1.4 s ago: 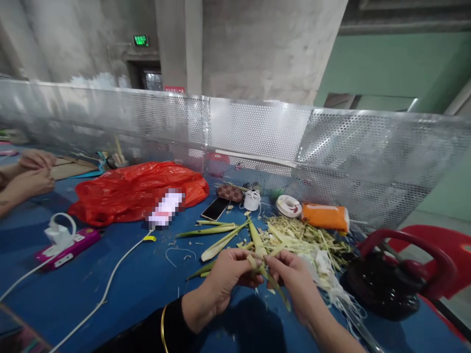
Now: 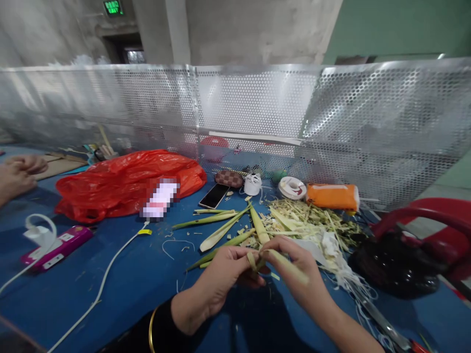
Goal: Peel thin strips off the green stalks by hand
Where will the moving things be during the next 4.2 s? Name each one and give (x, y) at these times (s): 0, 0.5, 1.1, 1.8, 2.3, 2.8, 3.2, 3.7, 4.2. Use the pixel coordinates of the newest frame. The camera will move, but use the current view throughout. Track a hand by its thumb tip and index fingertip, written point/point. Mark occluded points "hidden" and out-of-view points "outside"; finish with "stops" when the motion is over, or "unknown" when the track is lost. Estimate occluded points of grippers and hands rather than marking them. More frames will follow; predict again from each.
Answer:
knotted pale green leaf strips: (258, 259) (257, 265) (249, 250) (249, 243) (261, 264) (256, 261) (258, 256) (259, 253) (260, 246)
left hand: (268, 253)/(272, 265) (272, 267)/(271, 273) (254, 247)/(256, 251) (248, 241)/(251, 241) (265, 263)/(266, 270) (259, 257)/(254, 257) (259, 253)/(257, 254) (265, 259)/(261, 255) (262, 256)/(263, 259)
right hand: (265, 251)/(263, 259) (260, 253)/(267, 262) (263, 255)/(255, 254) (265, 256)/(260, 265) (265, 245)/(265, 252) (264, 263)/(261, 266) (267, 257)/(262, 259) (267, 250)/(265, 255) (278, 239)/(271, 239)

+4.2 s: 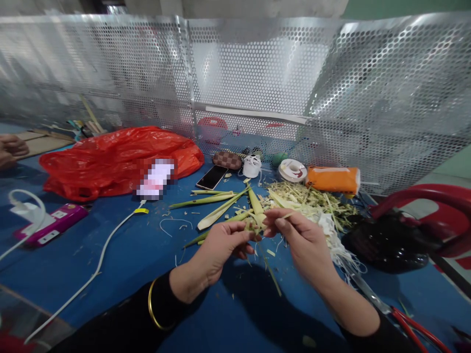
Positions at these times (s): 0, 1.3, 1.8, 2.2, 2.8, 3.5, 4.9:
knotted pale green leaf strips: (256, 225) (260, 239) (270, 262) (269, 257) (266, 255) (259, 243) (261, 239)
left hand: (258, 234)/(259, 237) (256, 246)/(259, 241) (264, 271)/(267, 279) (273, 266)/(274, 272) (266, 253)/(272, 257) (266, 243)/(262, 248) (266, 243)/(263, 249)
right hand: (275, 218)/(268, 218) (265, 227)/(263, 229) (267, 221)/(274, 235) (277, 210)/(280, 222) (272, 216)/(272, 224) (259, 227)/(268, 237) (264, 225)/(270, 234)

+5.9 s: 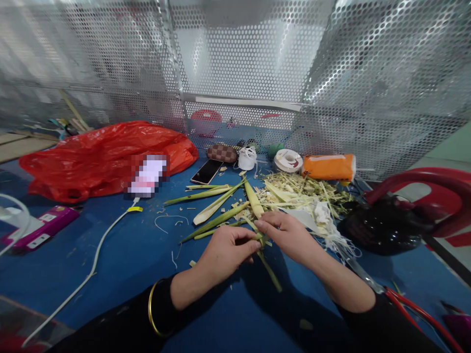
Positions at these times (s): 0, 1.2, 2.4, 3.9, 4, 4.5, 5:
knotted pale green leaf strips: (260, 241) (258, 244) (244, 225) (244, 217) stops
left hand: (260, 245)/(259, 253) (268, 247)/(262, 262) (249, 216)/(249, 224) (243, 213)/(244, 213) (244, 216)/(245, 217) (245, 215)/(245, 215) (244, 214)/(246, 212)
right hand: (256, 222)/(262, 240) (254, 227)/(255, 234) (259, 228)/(257, 232) (258, 230)/(255, 225) (261, 221)/(260, 213) (256, 227)/(262, 245) (254, 223)/(254, 236)

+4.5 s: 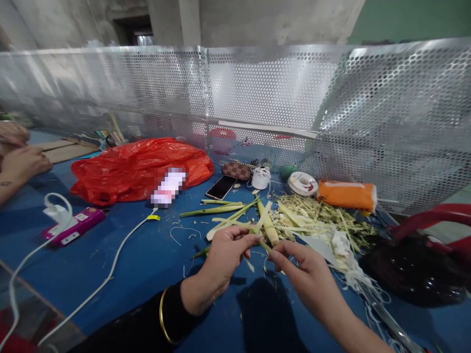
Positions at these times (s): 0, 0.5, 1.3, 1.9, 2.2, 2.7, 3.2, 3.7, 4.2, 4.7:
knotted pale green leaf strips: (263, 240) (261, 239) (268, 257) (269, 262) (271, 263) (274, 269) (273, 278) (275, 278) (275, 272) (272, 263)
left hand: (262, 236)/(261, 236) (261, 235)/(262, 233) (275, 256)/(271, 263) (280, 257)/(271, 271) (279, 265)/(272, 273) (284, 275)/(280, 284) (285, 290)/(271, 301) (283, 278)/(272, 295) (284, 273)/(275, 290) (276, 256)/(277, 271)
right hand: (272, 250)/(278, 270) (272, 245)/(271, 259) (272, 244)/(278, 253) (272, 245)/(278, 256) (275, 246)/(278, 254) (276, 241)/(275, 234) (270, 253)/(272, 259) (269, 249)/(275, 257) (271, 244)/(270, 251) (279, 249)/(283, 260)

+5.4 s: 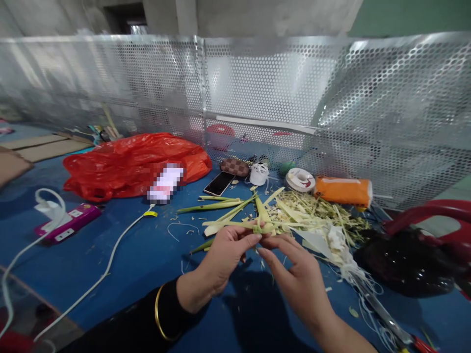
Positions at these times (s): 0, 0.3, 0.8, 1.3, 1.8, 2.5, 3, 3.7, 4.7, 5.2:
knotted pale green leaf strips: (261, 230) (262, 234) (259, 232) (261, 235) (269, 248) (269, 253) (264, 246) (268, 256) (257, 233) (260, 242)
left hand: (265, 235)/(269, 232) (271, 241)/(275, 240) (267, 238)/(271, 233) (265, 238)/(268, 231) (277, 257)/(276, 260) (277, 260)/(274, 267) (270, 240)/(266, 242) (277, 261)/(270, 277) (254, 220)/(264, 234) (260, 234)/(263, 240)
right hand: (264, 248)/(259, 251) (261, 249)/(257, 258) (261, 254)/(260, 264) (259, 256)/(256, 266) (274, 234)/(273, 244) (277, 236)/(276, 248) (268, 245)/(273, 261) (271, 243)/(268, 246) (282, 234)/(280, 241) (267, 250)/(271, 263)

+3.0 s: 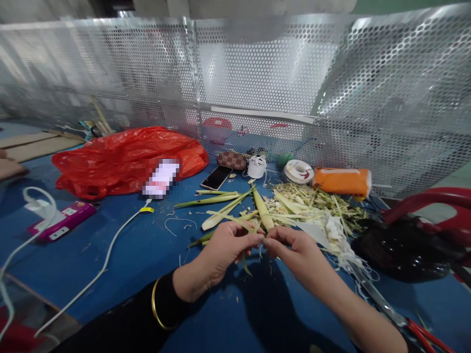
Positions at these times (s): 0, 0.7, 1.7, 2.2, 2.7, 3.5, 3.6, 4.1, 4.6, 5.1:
knotted pale green leaf strips: (261, 238) (265, 249) (253, 226) (257, 235) (259, 230) (258, 234) (258, 231) (264, 239) (260, 239) (267, 243)
left hand: (266, 233)/(263, 235) (274, 253)/(267, 269) (251, 214)/(261, 227) (257, 227)/(260, 233) (260, 228)/(258, 229) (263, 233)/(263, 231) (262, 231)/(264, 230) (269, 242)/(273, 247) (263, 229)/(270, 244) (271, 244)/(275, 250)
right hand: (265, 238)/(270, 253) (268, 236)/(265, 239) (278, 227)/(277, 233) (264, 243)/(268, 255) (269, 232)/(261, 230) (270, 231)/(264, 238) (270, 231)/(262, 236) (271, 233)/(268, 240) (290, 215)/(286, 212) (280, 225)/(274, 222)

